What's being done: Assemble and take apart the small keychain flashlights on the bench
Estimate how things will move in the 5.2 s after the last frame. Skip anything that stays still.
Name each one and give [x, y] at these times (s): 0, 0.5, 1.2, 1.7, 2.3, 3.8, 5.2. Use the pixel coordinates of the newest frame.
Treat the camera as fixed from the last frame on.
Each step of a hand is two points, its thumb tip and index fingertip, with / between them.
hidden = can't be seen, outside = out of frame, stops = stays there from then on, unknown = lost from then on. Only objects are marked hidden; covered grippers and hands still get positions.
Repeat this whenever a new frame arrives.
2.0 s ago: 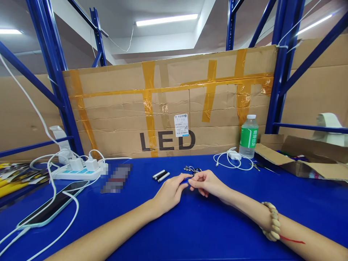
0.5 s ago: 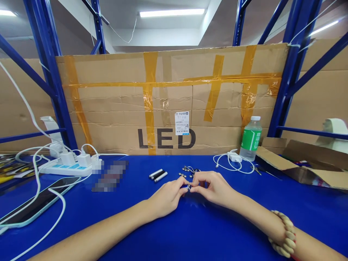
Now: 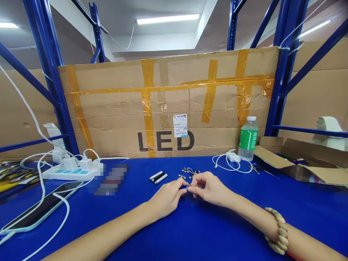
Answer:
blue keychain flashlight body: [183, 187] [182, 188] [183, 183] [182, 182] [183, 188] [180, 180] [180, 182]
small silver flashlight cap: [188, 188] [188, 187] [188, 182] [187, 182] [189, 188] [253, 229] hidden
silver button cell battery: hidden hidden hidden hidden hidden [201, 214] [191, 208]
left hand: [185, 190]/[188, 191] [185, 189]/[187, 192] [185, 185]/[191, 184] [184, 183]/[188, 181] [185, 189]/[185, 191] [183, 181]/[184, 180] [186, 182]/[187, 183]
right hand: [187, 188]/[193, 193] [185, 190]/[196, 194] [185, 184]/[195, 190] [188, 182]/[187, 179] [187, 188]/[190, 189] [241, 224]/[220, 208] [195, 212]/[191, 208]

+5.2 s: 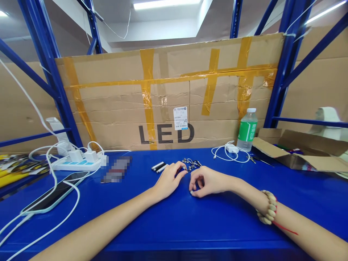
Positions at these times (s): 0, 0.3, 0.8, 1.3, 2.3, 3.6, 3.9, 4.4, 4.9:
small silver flashlight cap: hidden hidden hidden hidden [183, 164] [182, 167] [184, 172] [186, 176] [184, 172]
silver button cell battery: [191, 192] [191, 188] [187, 170] hidden hidden hidden hidden hidden hidden
left hand: [186, 170]/[187, 171] [186, 172]/[187, 172] [189, 174]/[190, 173] [183, 165]/[184, 169] [180, 165]/[182, 171] [181, 168]/[183, 175] [182, 172]/[186, 178] [184, 177]/[189, 182] [182, 174]/[188, 174]
right hand: [194, 195]/[190, 193] [194, 191]/[191, 190] [187, 172]/[187, 173] [193, 171]/[191, 163] [181, 157]/[178, 160] [183, 165]/[182, 166] [184, 172]/[185, 174] [185, 177]/[189, 184] [180, 172]/[189, 183]

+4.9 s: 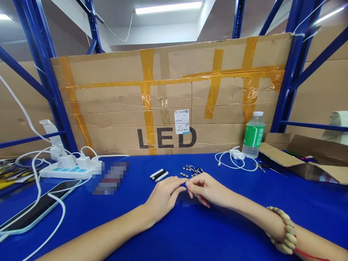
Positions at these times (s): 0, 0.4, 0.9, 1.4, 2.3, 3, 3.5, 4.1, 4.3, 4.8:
blue keychain flashlight body: [183, 185] [181, 180] [183, 185] [181, 187] [182, 185] [187, 191] [185, 190] [184, 189] [183, 186] [180, 182]
small silver flashlight cap: [187, 184] [184, 179] [187, 185] [187, 187] [188, 186] [192, 190] [190, 190] [189, 189] [188, 186] [195, 176]
left hand: [184, 186]/[191, 186] [183, 181]/[189, 182] [183, 186]/[190, 188] [184, 188]/[187, 190] [186, 188]/[190, 186] [189, 192]/[193, 197] [187, 190]/[192, 195] [187, 191]/[192, 193] [186, 188]/[191, 186] [185, 182]/[188, 183]
right hand: [182, 185]/[192, 198] [184, 182]/[188, 182] [186, 184]/[188, 184] [187, 188]/[189, 188] [188, 188]/[192, 189] [190, 193]/[194, 192] [192, 189]/[194, 199] [186, 190]/[196, 203] [184, 184]/[194, 197] [195, 175]/[206, 187]

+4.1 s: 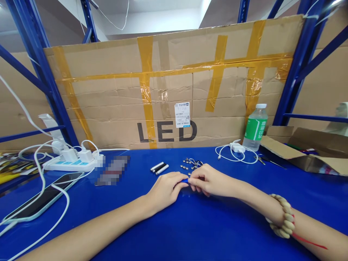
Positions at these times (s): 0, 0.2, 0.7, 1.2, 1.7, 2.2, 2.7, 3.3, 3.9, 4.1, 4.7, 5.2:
blue keychain flashlight body: [184, 181] [183, 177] [180, 174] [183, 175] [183, 176] [184, 177] [184, 177] stops
small silver flashlight cap: [189, 181] [188, 177] [195, 168] [197, 174] stops
left hand: [187, 182]/[192, 184] [185, 179]/[190, 177] [185, 174]/[188, 175] [187, 176]/[189, 177] [187, 178]/[190, 177] [188, 179]/[191, 178] stops
right hand: [186, 181]/[196, 193] [184, 176]/[193, 188] [195, 167]/[205, 178] [197, 165]/[192, 165] [196, 168]/[190, 168] [196, 167]/[191, 169] [197, 167]/[192, 169] [197, 167]/[192, 167] [197, 168]/[195, 169] stops

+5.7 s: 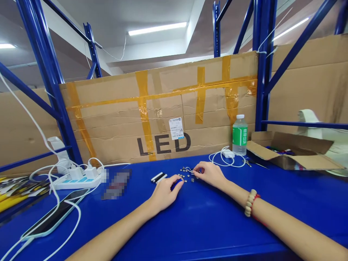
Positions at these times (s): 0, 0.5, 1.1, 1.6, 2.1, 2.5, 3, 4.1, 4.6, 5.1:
small silver flashlight cap: [192, 180] [192, 180] [192, 180] [192, 180] [188, 175] [185, 182] [186, 186] [184, 181] [186, 186] [185, 185]
left hand: [183, 181]/[185, 182] [181, 181]/[181, 179] [182, 181]/[181, 181] [183, 187]/[183, 187] [183, 187]/[183, 186] [182, 185]/[185, 188] [183, 185]/[187, 186] [180, 182]/[186, 182] [184, 186]/[188, 187] [183, 186]/[186, 190]
right hand: [195, 171]/[194, 173] [191, 170]/[191, 170] [191, 167]/[187, 167] [190, 169]/[189, 167] [186, 174]/[184, 171] [186, 180]/[184, 180] [185, 188]/[187, 188] [186, 182]/[185, 178] [187, 187]/[185, 186] [187, 185]/[184, 185]

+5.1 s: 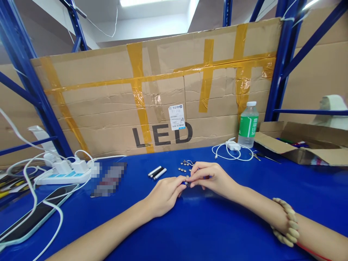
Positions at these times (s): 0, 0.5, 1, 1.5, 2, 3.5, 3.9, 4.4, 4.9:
blue keychain flashlight body: [183, 183] [184, 183] [182, 181] [178, 178] [182, 182] [181, 182] [182, 186] [181, 184] [179, 182]
small silver flashlight cap: [187, 183] [187, 182] [186, 179] [182, 177] [186, 181] [186, 181] [188, 185] [187, 182] [185, 180]
left hand: [185, 185]/[188, 189] [184, 184]/[187, 190] [180, 181]/[182, 191] [179, 178]/[182, 186] [182, 184]/[185, 191] [183, 184]/[185, 186] [184, 188]/[186, 190] [181, 184]/[182, 187] [180, 182]/[180, 185]
right hand: [190, 185]/[186, 184] [190, 184]/[185, 183] [184, 181]/[181, 181] [181, 179]/[183, 182] [188, 182]/[187, 183] [189, 180]/[187, 184] [187, 185]/[188, 189] [183, 182]/[191, 186] [180, 182]/[190, 185]

